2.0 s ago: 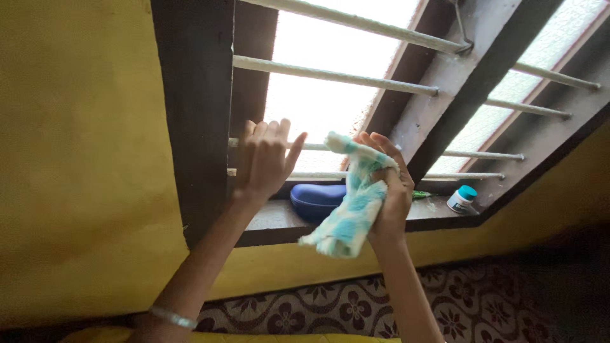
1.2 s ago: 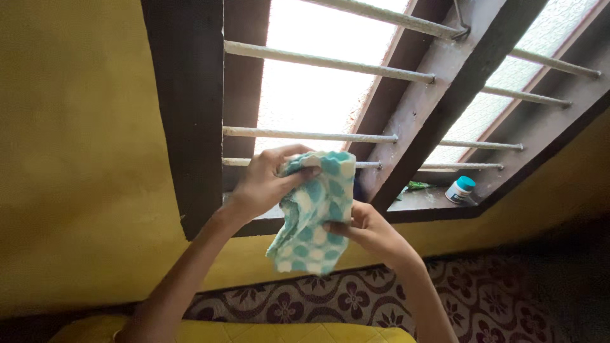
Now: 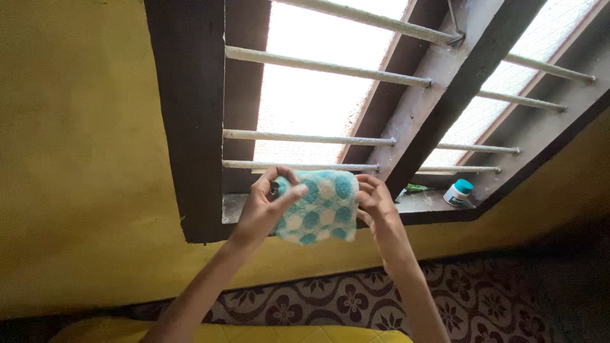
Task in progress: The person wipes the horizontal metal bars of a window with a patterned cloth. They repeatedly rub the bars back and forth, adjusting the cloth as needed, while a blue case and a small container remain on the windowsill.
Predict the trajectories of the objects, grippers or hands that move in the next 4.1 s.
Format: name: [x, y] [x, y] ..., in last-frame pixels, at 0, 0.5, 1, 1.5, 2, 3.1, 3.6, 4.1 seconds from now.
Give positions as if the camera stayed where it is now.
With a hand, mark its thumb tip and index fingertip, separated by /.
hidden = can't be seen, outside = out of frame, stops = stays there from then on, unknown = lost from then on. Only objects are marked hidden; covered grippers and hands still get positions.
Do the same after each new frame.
teal and white patterned cloth: [318, 205] [338, 160] [343, 160] [339, 150] [342, 150] [312, 148] [343, 148] [344, 147]
left hand: [303, 190]/[296, 185] [326, 145]/[318, 116] [294, 131]/[283, 144] [294, 126]/[285, 138] [294, 125]/[284, 139] [300, 128]/[287, 137] [300, 130]/[284, 116] [296, 130]/[285, 119]
right hand: [359, 198]/[358, 177] [360, 143]/[383, 129] [323, 126]/[323, 140] [328, 126]/[327, 125] [315, 120]/[319, 130] [317, 133]/[320, 127] [362, 129]/[360, 136] [360, 124]/[361, 143]

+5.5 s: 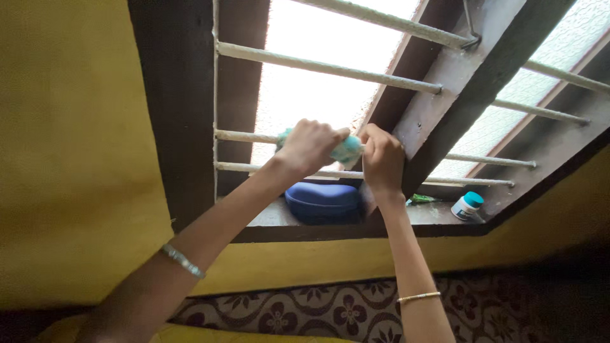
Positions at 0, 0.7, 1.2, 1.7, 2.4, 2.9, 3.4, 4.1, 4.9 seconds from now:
teal and white patterned cloth: [329, 148] [270, 151] [261, 144] [264, 144] [271, 142] [310, 158] [262, 142] [257, 147] [304, 150]
left hand: [331, 156]/[339, 140] [296, 174]/[271, 134] [281, 160]/[275, 140] [279, 162]/[285, 138] [310, 159]/[291, 138] [346, 167]/[321, 169] [285, 146]/[279, 138] [282, 147]/[273, 129] [322, 161]/[318, 149]

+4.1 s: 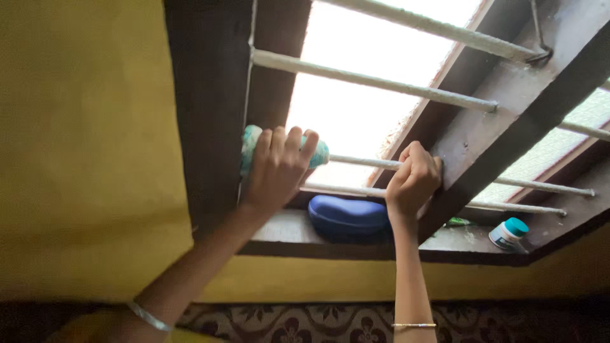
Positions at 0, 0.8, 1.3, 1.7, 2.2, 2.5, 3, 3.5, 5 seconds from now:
teal and white patterned cloth: [284, 152] [333, 157] [283, 165] [293, 151] [347, 162] [291, 150] [289, 151] [351, 165] [349, 161]
left hand: [310, 154]/[303, 135] [351, 170]/[349, 157] [308, 170]/[302, 163] [318, 143]/[322, 143] [362, 159]/[375, 150] [290, 158]/[305, 140] [289, 143]/[293, 145] [377, 155]/[375, 159] [355, 157]/[363, 154]

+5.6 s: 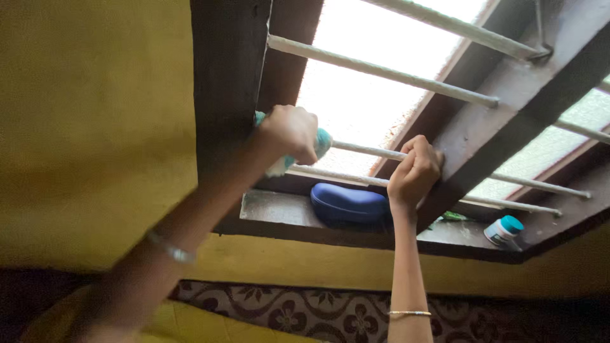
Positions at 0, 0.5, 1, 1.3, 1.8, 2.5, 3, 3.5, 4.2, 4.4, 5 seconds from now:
teal and white patterned cloth: [292, 143] [302, 146] [352, 151] [295, 143] [297, 145] [336, 146] [295, 142] [355, 155] [287, 143] [292, 141] [338, 148]
left hand: [299, 156]/[293, 142] [316, 153]/[316, 145] [361, 144]/[367, 140] [299, 140]/[306, 133] [306, 146]/[310, 143] [340, 153]/[340, 148] [312, 153]/[307, 159] [367, 148]/[370, 148] [294, 151]/[296, 144] [310, 125]/[311, 134] [355, 141]/[357, 143]

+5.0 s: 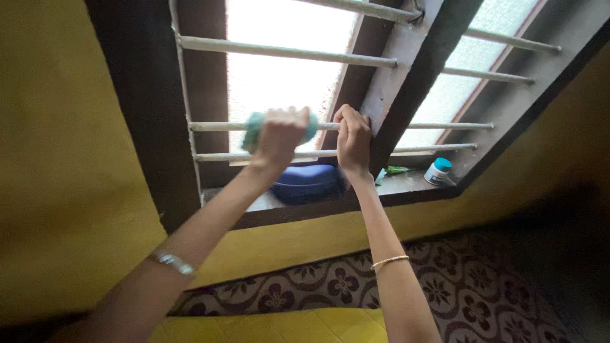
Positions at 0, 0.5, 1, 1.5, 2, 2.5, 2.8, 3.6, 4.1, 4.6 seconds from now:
teal and white patterned cloth: [276, 130] [223, 125] [298, 135] [297, 126] [336, 131] [289, 137] [335, 135] [295, 142] [332, 136] [334, 142]
left hand: [290, 120]/[292, 121] [233, 125]/[241, 115] [318, 119]/[315, 122] [285, 151]/[255, 99] [252, 129]/[236, 136] [250, 123]/[246, 133] [247, 127]/[241, 141] [254, 128]/[250, 140] stops
right hand: [346, 113]/[340, 123] [343, 110]/[336, 120] [338, 112]/[339, 125] [270, 122]/[281, 111] [310, 103]/[315, 110] [275, 107]/[286, 125] [331, 105]/[333, 119] [282, 121]/[289, 131] [349, 112]/[344, 126] [337, 114]/[344, 137]

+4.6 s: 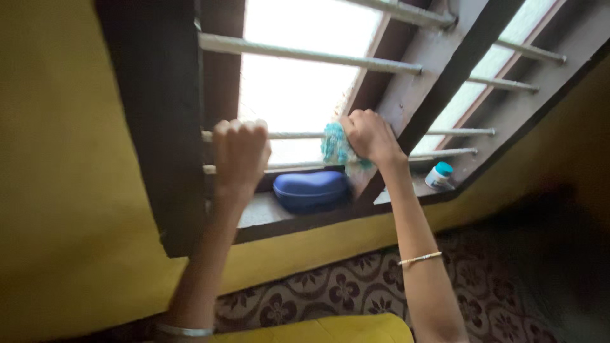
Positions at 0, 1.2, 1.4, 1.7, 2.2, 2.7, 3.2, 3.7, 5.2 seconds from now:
teal and white patterned cloth: [343, 147] [335, 142] [335, 141] [308, 145] [343, 138] [340, 143] [335, 143] [337, 143] [270, 139]
left hand: [254, 132]/[251, 147] [248, 125]/[252, 143] [248, 126]/[250, 143] [249, 134]/[244, 148] [251, 122]/[251, 140] [247, 126]/[247, 145] [248, 131]/[245, 147] [249, 128]/[249, 145] [289, 155]/[299, 113]
right hand: [347, 117]/[353, 141] [345, 117]/[343, 128] [329, 109]/[328, 127] [294, 127]/[300, 135] [350, 124]/[346, 126] [345, 116]/[337, 129] [325, 120]/[327, 131] [346, 124]/[345, 130] [350, 117]/[348, 134]

